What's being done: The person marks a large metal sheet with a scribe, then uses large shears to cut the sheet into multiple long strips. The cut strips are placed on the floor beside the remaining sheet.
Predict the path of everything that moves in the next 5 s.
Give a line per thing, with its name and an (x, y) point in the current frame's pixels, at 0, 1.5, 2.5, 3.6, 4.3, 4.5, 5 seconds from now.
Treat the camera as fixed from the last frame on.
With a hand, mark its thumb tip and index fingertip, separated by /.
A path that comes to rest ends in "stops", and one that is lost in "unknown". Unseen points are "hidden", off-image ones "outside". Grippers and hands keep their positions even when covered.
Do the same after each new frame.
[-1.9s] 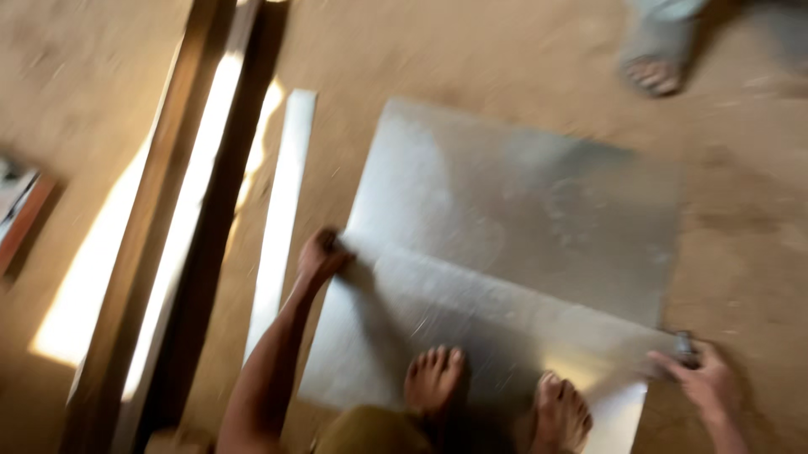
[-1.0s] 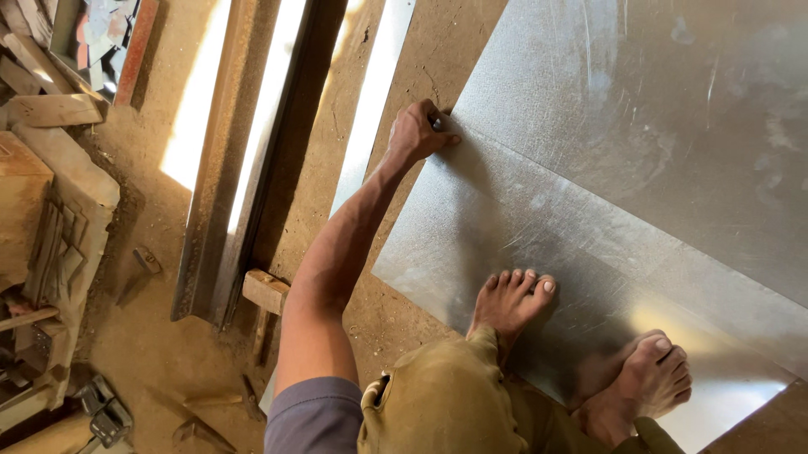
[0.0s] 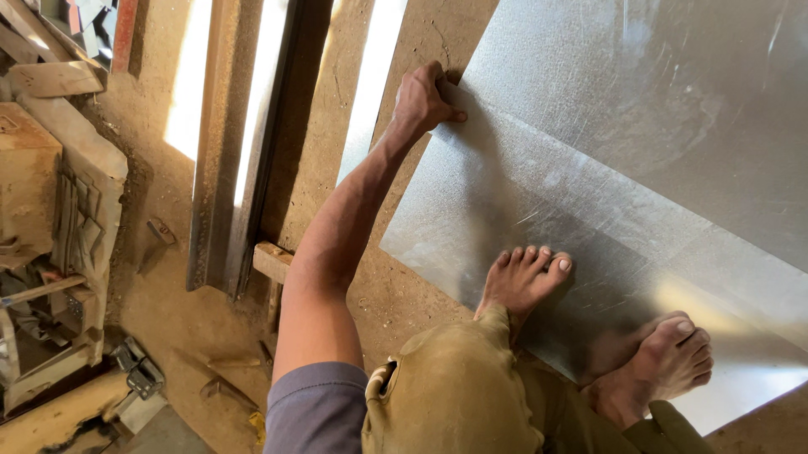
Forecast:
flat metal straightedge strip: (625, 221) (622, 241) (617, 241) (627, 232) (597, 209) (588, 200) (593, 216)
pointed steel scribe: hidden outside outside outside (548, 82) (530, 103) (508, 123)
left hand: (462, 113)/(446, 84) (426, 111)/(420, 103) (426, 118)/(420, 108) (460, 134)/(455, 109) (545, 177)/(489, 129) (548, 182)/(489, 133) (534, 186)/(481, 137)
right hand: (558, 256)/(552, 263) (791, 346)/outside (800, 353)/outside outside (537, 66)/(530, 77) (519, 84)/(513, 97) (496, 117)/(499, 118)

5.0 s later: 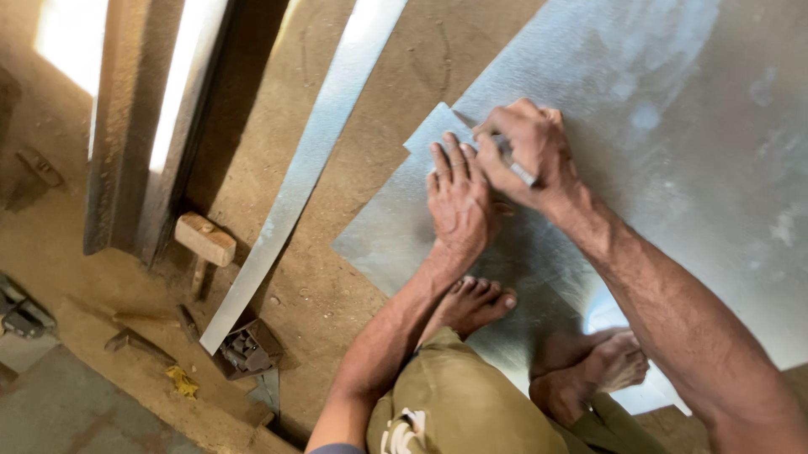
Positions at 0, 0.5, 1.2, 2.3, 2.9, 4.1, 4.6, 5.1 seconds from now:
flat metal straightedge strip: (553, 256) (536, 266) (552, 263) (598, 220) (606, 238) (607, 239) (620, 248) (571, 180)
pointed steel scribe: (502, 154) (755, 453) (694, 400) hidden hidden (777, 384) (771, 378) (722, 289)
left hand: (504, 206)/(464, 144) (483, 210)/(435, 139) (445, 158)/(421, 106) (490, 85)/(488, 24) (472, 86)/(471, 37) (448, 67)/(447, 33) (477, 84)/(470, 46) (544, 149)/(487, 91)
right hand: (492, 144)/(493, 144) (732, 440)/(731, 420) (685, 392)/(707, 402) (605, 318)/(612, 321) (588, 320)/(620, 329) (721, 355)/(761, 383) (723, 356)/(793, 383) unknown

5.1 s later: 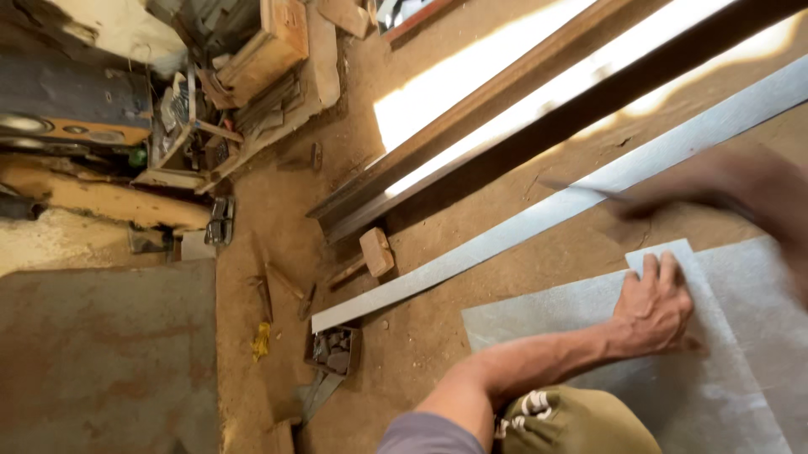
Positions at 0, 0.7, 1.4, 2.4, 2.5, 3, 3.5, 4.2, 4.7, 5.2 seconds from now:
flat metal straightedge strip: (720, 391) outside (669, 435) outside outside (790, 453) outside outside outside outside
pointed steel scribe: outside (792, 341) outside hidden hidden hidden hidden outside outside outside
left hand: (702, 351)/(668, 282) (676, 351)/(659, 265) (626, 330)/(610, 282) (662, 260)/(652, 232) (689, 252)/(682, 217) (698, 255)/(714, 213) (700, 255)/(719, 215) (674, 223)/(667, 205) (664, 224)/(660, 205) (663, 224)/(667, 204)

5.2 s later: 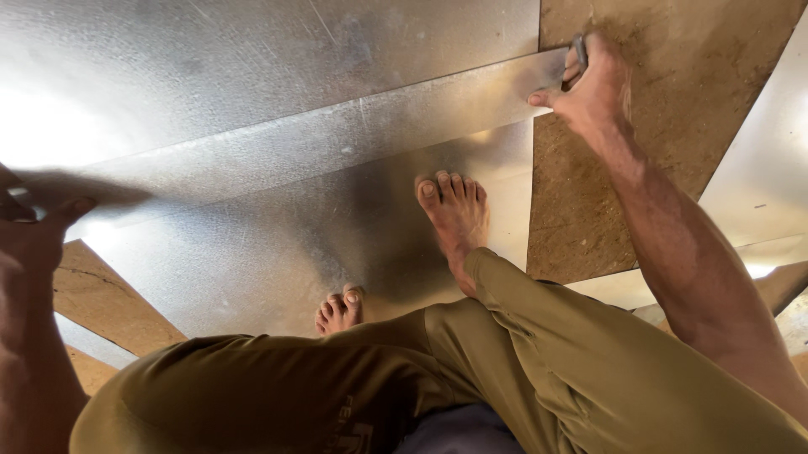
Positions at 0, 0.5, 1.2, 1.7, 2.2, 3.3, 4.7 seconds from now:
flat metal straightedge strip: (353, 132) (326, 134) (279, 145) (330, 154) (316, 146) (296, 71) (321, 80)
pointed steel scribe: (579, 54) (599, 35) (38, 131) (611, 68) (575, 72) hidden outside
left hand: (87, 193)/(54, 188) (104, 177)/(38, 173) (101, 174)/(64, 178) (108, 197)/(59, 199) (93, 203)/(34, 204) (33, 128)/outside (4, 149)/outside
right hand: (531, 92)/(575, 59) (537, 83)/(611, 12) (5, 135)/(57, 143) (584, 82)/(564, 75) (567, 78)/(585, 58) (428, 139)/(437, 139) (521, 35)/(571, 2)

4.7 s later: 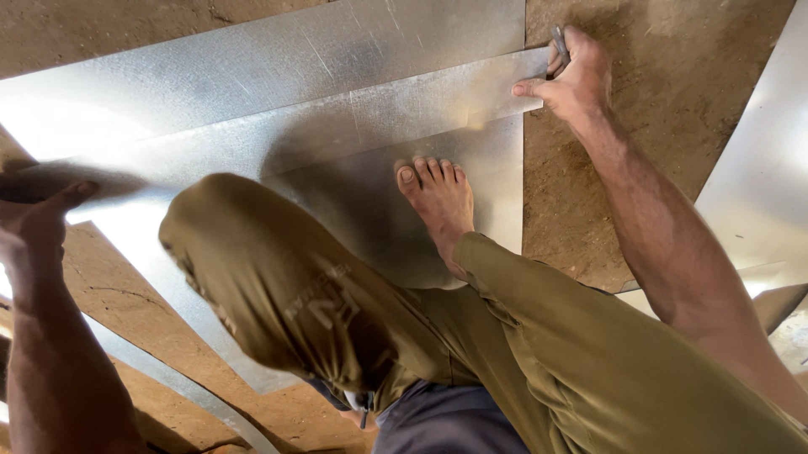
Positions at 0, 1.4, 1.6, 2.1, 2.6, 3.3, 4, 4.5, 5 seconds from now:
flat metal straightedge strip: (341, 124) (262, 141) (303, 148) (308, 146) (354, 126) (357, 113) (298, 55) (300, 56) (299, 66)
pointed steel scribe: (559, 47) (29, 135) (140, 133) (604, 55) (557, 85) hidden hidden hidden hidden
left hand: (83, 180)/(51, 181) (102, 172)/(26, 175) (125, 180)/(58, 178) (341, 167)/(337, 130) (258, 170)/(218, 133) (116, 160)/(69, 164) (38, 96)/outside (56, 101)/outside (284, 134)/(255, 116)
right hand: (510, 86)/(550, 62) outside/(49, 149) (106, 138)/(143, 135) (595, 56)/(584, 63) (547, 83)/(548, 83) (531, 70)/(542, 64) (427, 108)/(436, 102) (425, 118)/(436, 110) (521, 21)/outside

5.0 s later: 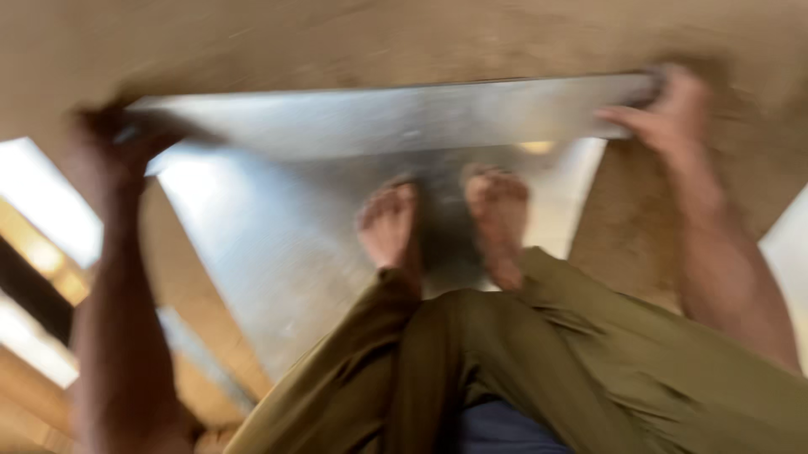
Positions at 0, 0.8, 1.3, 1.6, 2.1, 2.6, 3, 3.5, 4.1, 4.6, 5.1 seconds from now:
flat metal straightedge strip: (398, 120) (396, 130) (393, 130) (384, 129) (391, 130) (367, 130) (362, 140) (360, 149) (383, 152) (393, 146) (359, 191)
pointed steel scribe: hidden (644, 91) (648, 89) (654, 85) (472, 71) (197, 49) (169, 97) (161, 108) (729, 116) (626, 215) hidden
left hand: (377, 180)/(355, 161) (399, 200)/(391, 191) (407, 198)/(400, 194) (181, 123)/(135, 105) (192, 142)/(105, 123) (263, 142)/(161, 130) (266, 142)/(164, 125) (260, 142)/(177, 127) (252, 154)/(181, 152) (271, 186)/(236, 155) (409, 191)/(405, 183)
right hand: (601, 112)/(641, 82) (591, 126)/(636, 107) (595, 120)/(644, 100) (596, 125)/(653, 92) (610, 74)/(652, 29) (162, 40)/(201, 63) (148, 94)/(180, 106) (141, 107)/(171, 114) (707, 126)/(687, 118) (508, 141)/(513, 133) (512, 139)/(512, 121)

